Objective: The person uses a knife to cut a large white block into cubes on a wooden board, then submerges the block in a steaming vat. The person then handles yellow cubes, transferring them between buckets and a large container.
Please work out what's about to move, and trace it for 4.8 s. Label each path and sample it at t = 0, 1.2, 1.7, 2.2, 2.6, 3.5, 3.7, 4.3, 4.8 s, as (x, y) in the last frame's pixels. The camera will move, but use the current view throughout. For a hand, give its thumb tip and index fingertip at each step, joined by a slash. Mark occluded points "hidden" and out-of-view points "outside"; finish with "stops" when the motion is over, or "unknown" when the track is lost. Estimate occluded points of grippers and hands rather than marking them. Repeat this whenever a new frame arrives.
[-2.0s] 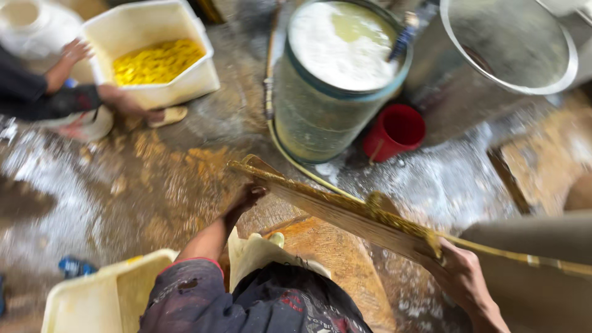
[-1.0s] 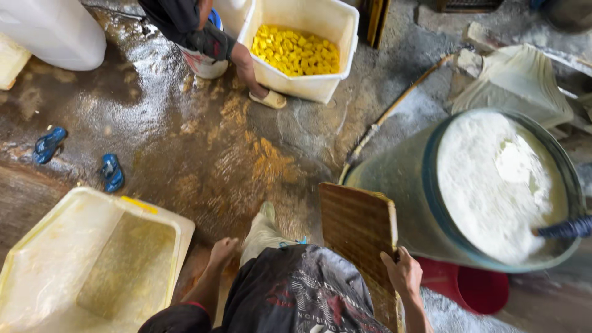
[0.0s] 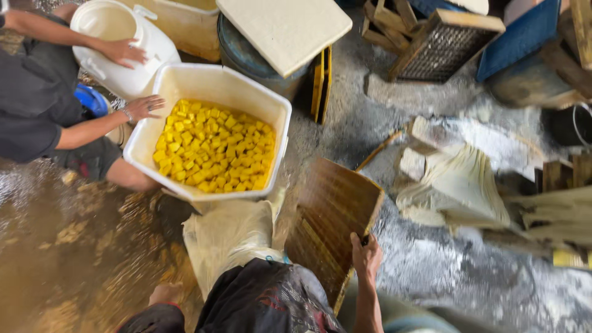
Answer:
brown wooden board: (333, 227) (356, 105) (337, 95) (334, 97) (334, 97) (334, 97) (334, 97) hidden hidden
left hand: (187, 277)/(178, 283) (310, 179)/(306, 184) (317, 173)/(317, 183) (301, 160)/(305, 169) (300, 166)/(306, 175) (369, 73)/(368, 73) (383, 50)/(378, 55) outside outside
right hand: (354, 233)/(364, 236) (363, 69)/(371, 67) (344, 58)/(349, 65) (394, 130)/(394, 135) (393, 140)/(392, 146) (443, 70)/(440, 76) (450, 54)/(445, 61) outside outside

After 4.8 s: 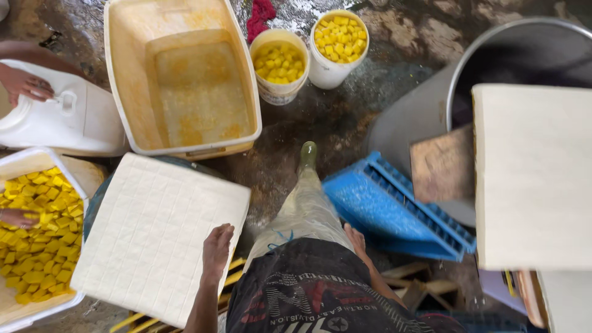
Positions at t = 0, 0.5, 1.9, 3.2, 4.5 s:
white bucket of yellow cubes: (279, 66) (279, 66) outside (274, 51) (250, 44)
left hand: (234, 223)/(233, 220) (257, 108)/(258, 110) (207, 4)/(209, 18) (247, 18)/(246, 29) outside
right hand: (336, 218)/(338, 218) (374, 84)/(370, 90) outside outside outside

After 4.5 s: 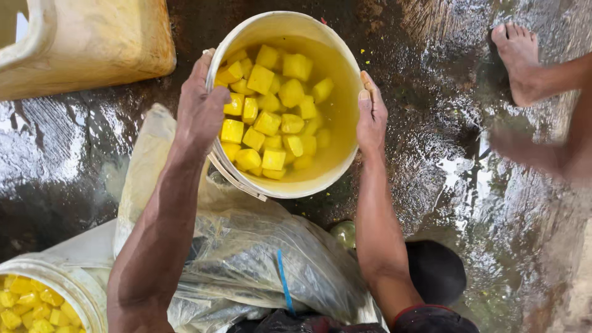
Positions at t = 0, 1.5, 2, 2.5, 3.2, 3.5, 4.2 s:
white bucket of yellow cubes: (282, 106) (287, 93) (239, 97) (248, 97) (287, 98) (303, 105) (313, 104)
left hand: (225, 95)/(223, 50) (213, 78)/(216, 25) (155, 77)/(160, 38) (163, 75)/(167, 38) (225, 75)/(235, 31) (260, 79)/(278, 39) (319, 89)/(342, 46)
right hand: (366, 91)/(365, 75) (293, 95)/(297, 69) (284, 37)/(261, 36) (291, 29)/(267, 26) (348, 78)/(345, 61) (354, 97)/(356, 75) (348, 113)/(368, 88)

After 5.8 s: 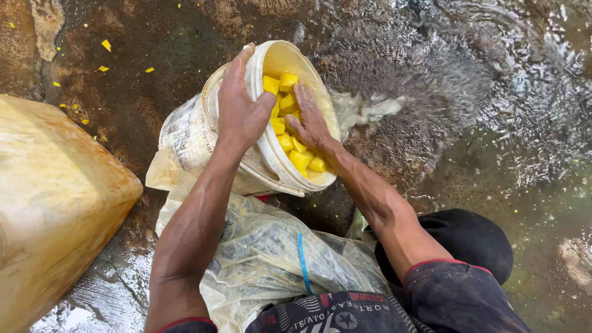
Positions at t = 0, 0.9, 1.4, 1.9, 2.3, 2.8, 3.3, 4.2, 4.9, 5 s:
white bucket of yellow cubes: (254, 122) (270, 119) (284, 116) (284, 117) (287, 114) (284, 116) (285, 117) (281, 118) stops
left hand: (265, 96)/(248, 48) (293, 89)/(273, 39) (317, 85)/(297, 36) (340, 89)/(321, 40) (349, 86)/(335, 43) (352, 84)/(342, 54) stops
right hand: (281, 114)/(293, 77) (301, 113)/(314, 77) (310, 113)/(324, 78) (313, 114)/(333, 81) (333, 101)/(333, 86) (338, 102)/(333, 89) (321, 111)/(331, 86) (332, 101)/(332, 85) stops

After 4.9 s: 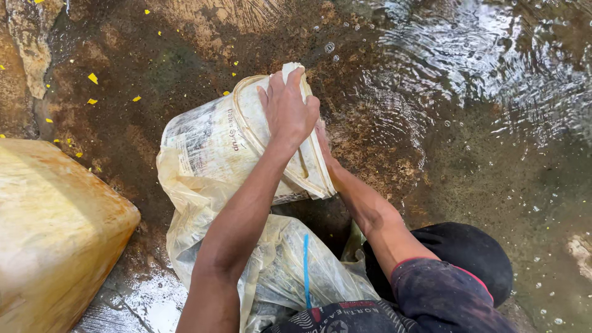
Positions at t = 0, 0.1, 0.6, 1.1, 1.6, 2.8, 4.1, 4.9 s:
white bucket of yellow cubes: (247, 139) (247, 139) (245, 139) (246, 139) (245, 139) (224, 152) (192, 229) outside
left hand: (310, 100)/(298, 68) (309, 101)/(298, 68) (308, 100)/(297, 69) (308, 99)/(297, 69) (308, 99)/(296, 69) (219, 121)/(194, 81) (176, 279)/(179, 280) outside
right hand: (298, 115)/(296, 101) (298, 115)/(296, 102) (298, 114)/(295, 103) (293, 115)/(294, 102) (298, 112)/(294, 101) (296, 88)/(303, 69) (206, 186)/(216, 152) outside

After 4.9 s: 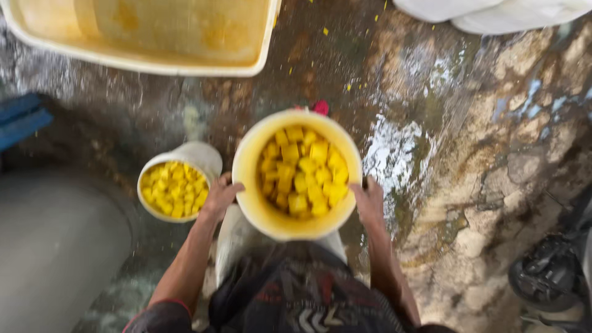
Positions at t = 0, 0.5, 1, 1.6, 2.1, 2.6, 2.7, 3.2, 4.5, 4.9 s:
white bucket of yellow cubes: (296, 176) (261, 142) (307, 84) outside outside hidden hidden hidden hidden hidden
left hand: (242, 185)/(244, 180) (216, 184)/(213, 181) (270, 134)/(261, 134) outside outside unknown
right hand: (352, 186)/(355, 186) (319, 136)/(319, 127) (363, 69)/(357, 62) outside outside unknown

